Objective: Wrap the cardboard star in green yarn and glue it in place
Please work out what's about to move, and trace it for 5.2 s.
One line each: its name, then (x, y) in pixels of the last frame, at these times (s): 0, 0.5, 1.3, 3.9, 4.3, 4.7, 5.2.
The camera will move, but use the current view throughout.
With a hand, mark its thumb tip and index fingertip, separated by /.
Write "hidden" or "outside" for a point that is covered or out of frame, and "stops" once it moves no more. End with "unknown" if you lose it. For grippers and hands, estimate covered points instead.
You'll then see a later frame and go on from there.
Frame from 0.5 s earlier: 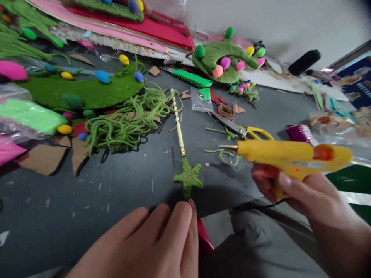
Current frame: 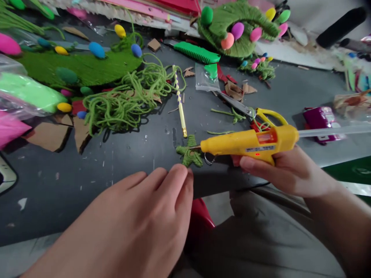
green yarn-wrapped star: (190, 152) (192, 151) (185, 144) stops
yellow hot glue gun: (282, 135) (259, 135) (249, 140) (244, 139) (240, 139) (269, 131) (322, 98)
left hand: (171, 208)/(187, 191) (183, 187)/(173, 182) (182, 164)/(173, 145) (181, 160)/(173, 145) (181, 160)/(173, 145) (182, 160)/(172, 146) (180, 161)/(175, 156)

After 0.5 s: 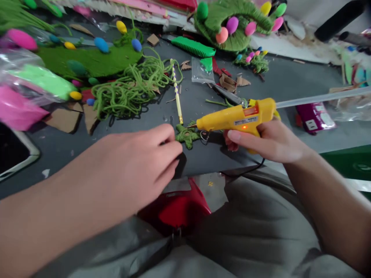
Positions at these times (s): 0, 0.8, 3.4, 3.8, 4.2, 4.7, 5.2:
yellow hot glue gun: (243, 119) (234, 123) (232, 125) (229, 125) (252, 115) (309, 90) (302, 99)
left hand: (176, 161)/(169, 162) (178, 147)/(170, 131) (177, 144)/(170, 132) (177, 144)/(170, 132) (178, 144)/(169, 133) (176, 144)/(172, 141) (174, 145)/(171, 141)
right hand: (226, 135)/(228, 143) (224, 144)/(229, 150) (221, 143)/(220, 142) (219, 144)/(216, 140) (237, 136)/(233, 140) (288, 98)/(288, 99) (288, 106)/(294, 107)

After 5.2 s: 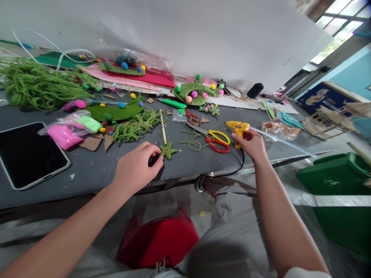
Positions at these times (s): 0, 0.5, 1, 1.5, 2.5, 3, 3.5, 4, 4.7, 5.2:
green yarn-wrapped star: (168, 151) (167, 151) (168, 154) (169, 153) (170, 156) stops
left hand: (160, 157)/(158, 156) (161, 157)/(158, 156) (166, 163)/(161, 162) (162, 161)/(161, 154) (167, 162)/(161, 153) (173, 164)/(159, 162) (165, 165)/(164, 150) stops
right hand: (232, 133)/(238, 134) (219, 149)/(220, 142) (176, 162)/(176, 156) (179, 156)/(176, 154) (178, 152)/(176, 156) (176, 153)/(174, 157) (175, 154)/(174, 158) (171, 155)/(173, 157) (169, 155)/(180, 159) (178, 160)/(175, 158)

